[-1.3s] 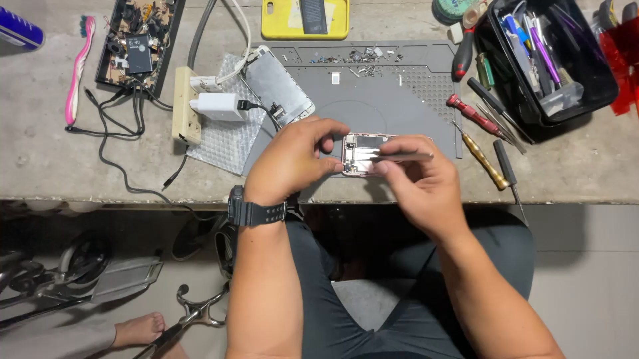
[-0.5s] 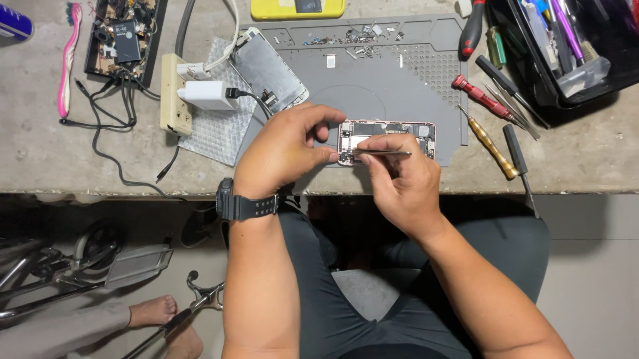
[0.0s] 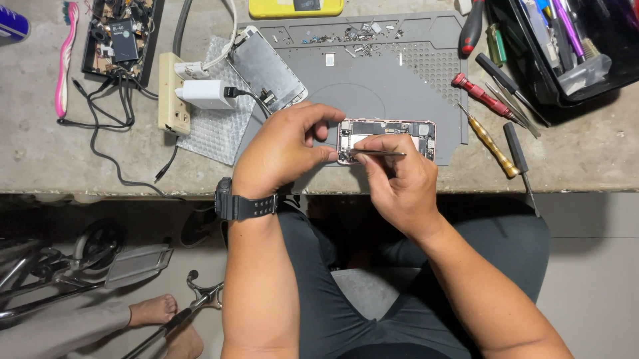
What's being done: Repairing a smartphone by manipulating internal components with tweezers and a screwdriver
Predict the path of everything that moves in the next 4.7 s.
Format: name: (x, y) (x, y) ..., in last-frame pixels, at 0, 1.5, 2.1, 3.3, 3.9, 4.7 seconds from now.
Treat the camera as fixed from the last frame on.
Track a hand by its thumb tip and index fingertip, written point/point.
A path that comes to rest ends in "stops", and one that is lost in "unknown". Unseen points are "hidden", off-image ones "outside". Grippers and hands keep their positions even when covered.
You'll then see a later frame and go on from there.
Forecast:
metal tweezers: (376, 153) (378, 151) (376, 151) (437, 113) (457, 75) (456, 77)
opened pink smartphone body: (385, 142) (386, 141) (386, 141) (386, 143) (398, 145) (398, 145)
left hand: (336, 157)/(341, 123) (336, 156)/(341, 122) (336, 156)/(341, 121) (338, 150)/(340, 118) (371, 103)/(377, 86) (397, 105)/(407, 77)
right hand: (362, 151)/(368, 148) (365, 148)/(371, 144) (364, 149)/(368, 146) (414, 113)/(426, 109) (446, 72)/(457, 71) (445, 76)/(456, 71)

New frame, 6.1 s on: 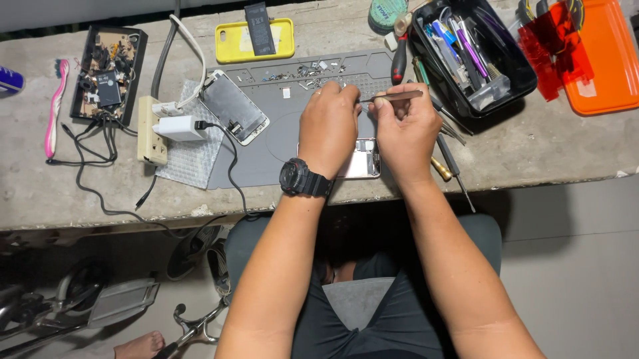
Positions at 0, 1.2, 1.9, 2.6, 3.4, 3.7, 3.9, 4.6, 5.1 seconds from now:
metal tweezers: (392, 97) (442, 92) (433, 94) (425, 109) (436, 122) (442, 121) (445, 120) (460, 116) (460, 114)
red precision screwdriver: (402, 113) (402, 113) (402, 113) (402, 113) (402, 113) (402, 113) (402, 113) (429, 113) (426, 110)
left hand: (356, 107)/(354, 100) (355, 105)/(355, 107) (347, 120)/(354, 120) (348, 126)/(353, 124) stops
right hand: (385, 98)/(391, 92) (430, 89)/(439, 84) (421, 96)/(431, 92) (417, 111)/(422, 105) (428, 124)/(435, 117) (431, 123)/(437, 117) (432, 125)/(439, 118) (448, 117)/(455, 110) (448, 113)/(458, 105)

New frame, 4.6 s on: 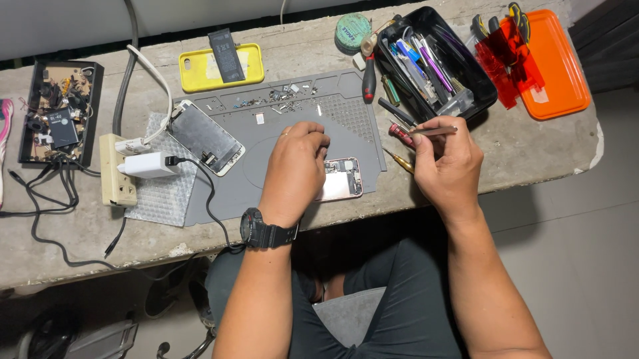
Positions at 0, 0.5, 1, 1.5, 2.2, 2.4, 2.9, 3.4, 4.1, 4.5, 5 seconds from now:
metal tweezers: (431, 132) (431, 130) (424, 123) (363, 130) (360, 129) (359, 128) (360, 124) (375, 112) (363, 122) (365, 120) (397, 98)
left hand: (322, 148)/(328, 143) (322, 148)/(328, 143) (322, 148)/(328, 144) (323, 147)/(329, 145) (321, 149)/(328, 147) (320, 149)/(327, 148) (321, 149)/(327, 148) (320, 149)/(327, 148) (285, 131)/(297, 122) (286, 132)/(297, 125) (280, 133)/(290, 126)
right hand: (420, 132)/(426, 127) (420, 130)/(428, 123) (410, 123)/(398, 124) (371, 137)/(355, 118) (371, 139)/(354, 114) (371, 135)/(354, 113) (371, 132)/(355, 114) (375, 122)/(361, 106) (375, 130)/(353, 113) (375, 131)/(353, 112) (382, 108)/(371, 97)

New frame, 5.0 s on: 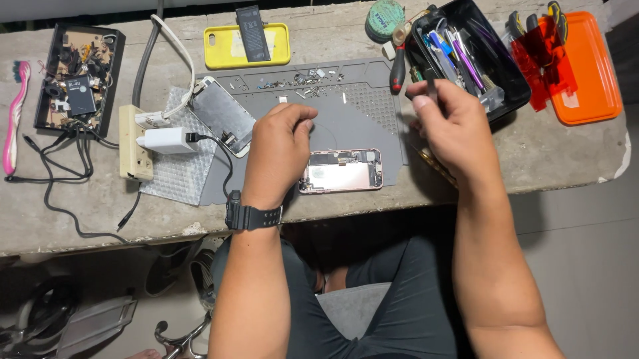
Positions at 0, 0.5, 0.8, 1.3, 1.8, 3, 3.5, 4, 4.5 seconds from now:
metal tweezers: (431, 92) (428, 113) (411, 110) (397, 117) (413, 122) (445, 137) (488, 124) (422, 109) (411, 107)
gold precision screwdriver: (430, 158) (430, 158) (430, 158) (430, 158) hidden (442, 139) (458, 161) stops
left hand: (306, 119)/(316, 113) (303, 123)/(314, 116) (300, 128)/(310, 120) (282, 154)/(289, 151) (286, 153)/(287, 154) (290, 155)/(288, 154) stops
right hand: (414, 101)/(403, 89) (440, 108)/(418, 103) (391, 112)/(399, 101) (382, 119)/(389, 110) (394, 125)/(405, 114) (450, 153)/(452, 141) (473, 127)/(468, 113) (398, 114)/(411, 101) (396, 105)/(404, 100)

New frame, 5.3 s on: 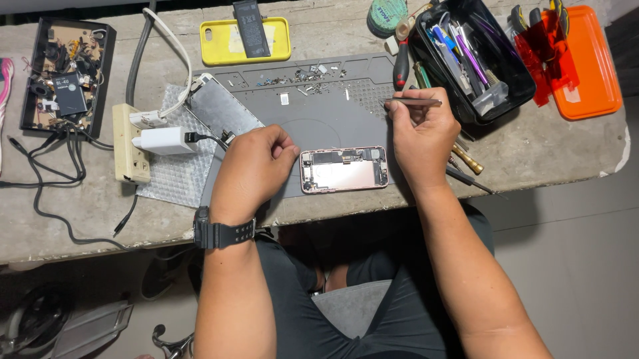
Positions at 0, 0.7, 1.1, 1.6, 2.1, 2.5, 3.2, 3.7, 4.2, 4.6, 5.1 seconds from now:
metal tweezers: (414, 102) (415, 101) (416, 101) (415, 102) (416, 102) (419, 114) (348, 201) (345, 205) (362, 185) stops
right hand: (399, 100)/(408, 94) (399, 100)/(407, 95) (399, 100)/(408, 95) (399, 101)/(407, 95) (400, 100)/(407, 95) (396, 111)/(406, 107) (328, 192)/(335, 194) (330, 194)/(335, 197) (339, 181)/(350, 178) stops

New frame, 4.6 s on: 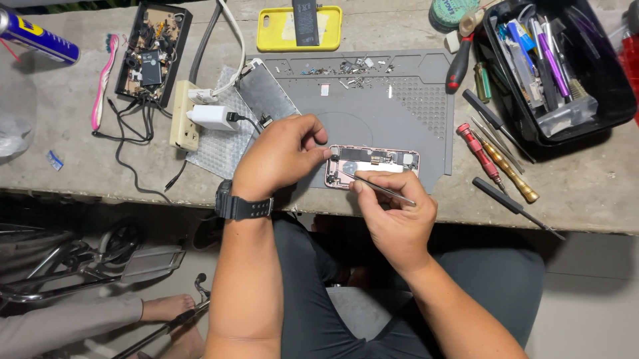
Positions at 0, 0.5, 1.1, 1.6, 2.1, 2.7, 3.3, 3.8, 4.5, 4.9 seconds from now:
metal tweezers: (380, 189) (381, 191) (411, 185) (472, 167) (474, 166) (479, 168) (495, 172) (486, 177) (400, 197) (391, 193)
opened pink smartphone body: (371, 169) (372, 168) (372, 169) (372, 169) (372, 169) (373, 169) (373, 154) (334, 97) (347, 117) (343, 123)
left hand: (326, 154)/(322, 144) (325, 153)/(322, 143) (325, 153)/(322, 143) (323, 153)/(322, 143) (323, 142)/(321, 140) (364, 193)/(372, 146) (357, 152)/(361, 136) (344, 111)/(343, 89) (358, 138)/(359, 83) (345, 152)/(361, 90)
right hand: (357, 181)/(370, 180) (358, 181)/(371, 182) (387, 176)/(402, 177) (451, 154)/(470, 158) (448, 153)/(467, 157) (456, 152)/(476, 157) (472, 152)/(492, 162) (462, 157)/(483, 168) (384, 182)/(391, 192) (380, 180)/(382, 188)

